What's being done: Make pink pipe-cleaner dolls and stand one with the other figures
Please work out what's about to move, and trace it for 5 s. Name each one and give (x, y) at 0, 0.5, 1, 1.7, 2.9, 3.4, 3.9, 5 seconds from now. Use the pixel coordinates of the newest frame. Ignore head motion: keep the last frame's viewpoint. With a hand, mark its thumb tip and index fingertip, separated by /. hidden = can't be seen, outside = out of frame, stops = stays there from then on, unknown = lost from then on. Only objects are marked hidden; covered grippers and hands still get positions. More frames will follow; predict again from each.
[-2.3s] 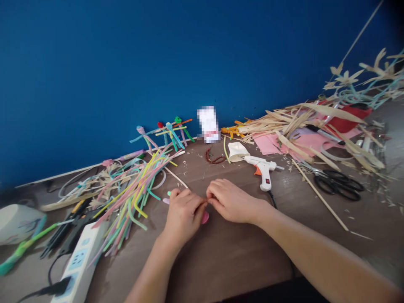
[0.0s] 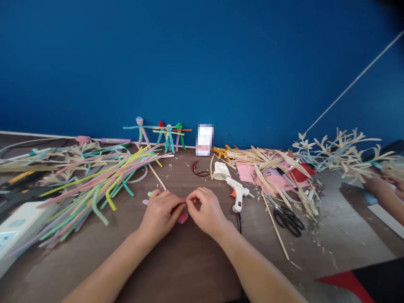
pink and red pipe-cleaner doll: (182, 213) (179, 210) (177, 216) (177, 218) (178, 214) (178, 208) (177, 208) (180, 200)
white hot glue gun: (239, 191) (239, 191) (238, 191) (223, 203) (230, 197) (241, 187) (235, 186) (237, 188)
left hand: (184, 205)/(185, 207) (183, 201)/(184, 202) (180, 206)/(183, 197) (176, 202)/(182, 211) (176, 198)/(182, 205) (176, 196)/(183, 197) (176, 195)/(172, 211) (177, 192)/(179, 195)
right hand: (191, 201)/(188, 204) (195, 195)/(195, 191) (236, 199)/(244, 208) (222, 222)/(224, 216) (228, 213)/(231, 210) (236, 191)/(239, 196) (228, 198)/(227, 193) (183, 205)/(182, 196)

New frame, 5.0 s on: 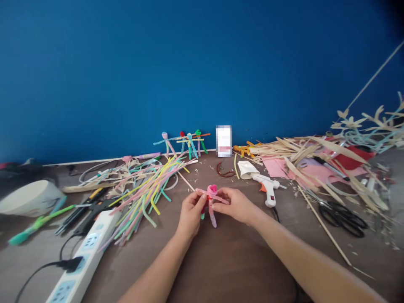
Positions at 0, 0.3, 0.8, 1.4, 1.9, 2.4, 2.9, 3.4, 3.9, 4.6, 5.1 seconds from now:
pink and red pipe-cleaner doll: (211, 202) (214, 201) (215, 203) (218, 203) (214, 199) (215, 200) (220, 193) (218, 193) (211, 190) stops
left hand: (207, 195)/(209, 197) (209, 196)/(207, 192) (206, 195)/(206, 196) (220, 205)/(221, 199) (220, 204)/(218, 192) (212, 190)/(218, 198) (217, 182)/(222, 184) (212, 184)/(221, 184) (211, 186)/(215, 194) (217, 187)/(220, 184) (214, 188)/(219, 190)
right hand: (214, 206)/(212, 198) (215, 202)/(214, 201) (218, 205)/(214, 202) (221, 199)/(218, 195) (217, 200)/(218, 203) (215, 202)/(219, 202) (216, 198)/(219, 204) (217, 197)/(217, 206) (210, 204)/(215, 211) (216, 197)/(212, 197) (213, 202)/(210, 203)

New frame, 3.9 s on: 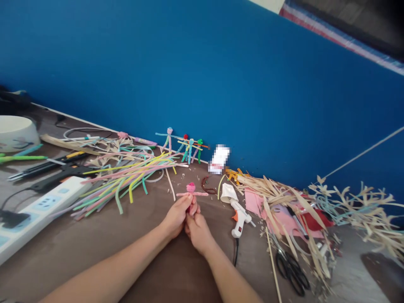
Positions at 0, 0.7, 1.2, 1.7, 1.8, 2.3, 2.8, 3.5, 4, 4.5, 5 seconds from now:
pink and red pipe-cleaner doll: (191, 199) (196, 200) (193, 202) (191, 201) (187, 198) (202, 205) (202, 205) (186, 200) (189, 199) (194, 201) (196, 198)
left hand: (194, 195)/(195, 204) (198, 199)/(201, 196) (195, 198)/(198, 203) (193, 196)/(195, 205) (190, 194)/(191, 202) (204, 210)/(199, 223) (204, 212)/(203, 222) (190, 194)/(193, 195) (191, 194)/(198, 192) (196, 200)/(194, 212) (194, 193)/(201, 194)
right hand: (185, 212)/(186, 221) (194, 207)/(189, 206) (188, 211)/(184, 211) (188, 213)/(184, 216) (195, 209)/(195, 207) (210, 204)/(207, 195) (208, 205)/(202, 203) (187, 215)/(190, 215) (190, 210)/(187, 216) (184, 218)/(185, 225) (192, 213)/(189, 217)

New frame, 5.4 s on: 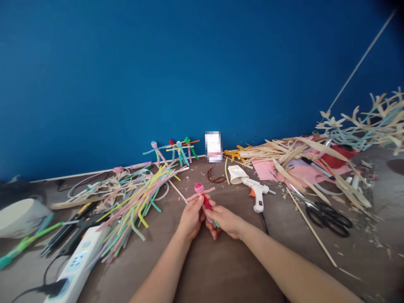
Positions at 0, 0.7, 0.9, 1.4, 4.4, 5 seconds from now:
pink and red pipe-cleaner doll: (205, 201) (202, 201) (204, 201) (202, 199) (153, 157) (154, 156)
left hand: (204, 196)/(210, 197) (204, 197)/(207, 193) (208, 199)/(211, 198) (205, 197)/(208, 200) (151, 154)/(149, 154) (148, 159)/(147, 157)
right hand: (202, 209)/(205, 218) (205, 207)/(202, 214) (202, 209)/(203, 218) (200, 209)/(205, 219) (205, 220)/(201, 217) (204, 217)/(205, 222)

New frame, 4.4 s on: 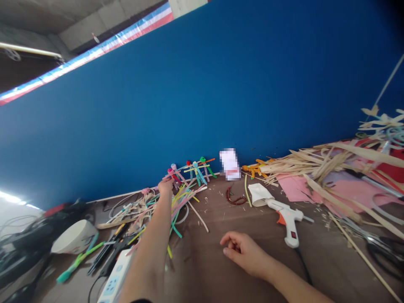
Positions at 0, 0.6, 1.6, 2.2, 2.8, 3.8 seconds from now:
pair of pink pipe cleaners: hidden hidden hidden hidden (219, 221) (220, 239)
left hand: (171, 175)/(170, 175) (167, 182)/(167, 180) (168, 216)/(164, 215) (165, 213)/(166, 214) (217, 212)/(212, 208) (205, 213)/(205, 211)
right hand: (226, 252)/(221, 248) (225, 249)/(227, 255) (224, 247)/(228, 259) (225, 246)/(228, 259) (229, 235)/(228, 234) (224, 252)/(224, 253)

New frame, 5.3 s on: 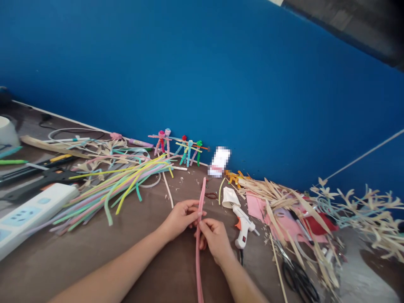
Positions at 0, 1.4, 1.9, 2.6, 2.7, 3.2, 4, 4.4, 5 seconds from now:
pair of pink pipe cleaners: (198, 236) (199, 250) (197, 253) (199, 252) (200, 250) (201, 253) (201, 229) (202, 224) (200, 219)
left hand: (203, 213)/(205, 205) (197, 203)/(199, 201) (194, 198)/(197, 196) (194, 198)/(195, 203) (194, 198)/(195, 203) (196, 202)/(198, 206) (204, 217)/(207, 218) (204, 219)/(206, 221) (202, 212)/(201, 217)
right hand: (198, 220)/(195, 231) (194, 226)/(191, 233) (191, 229)/(188, 237) (195, 225)/(189, 232) (195, 224)/(189, 231) (195, 225)/(193, 233) (199, 224)/(195, 230) (201, 222)/(198, 232) (200, 223)/(199, 229)

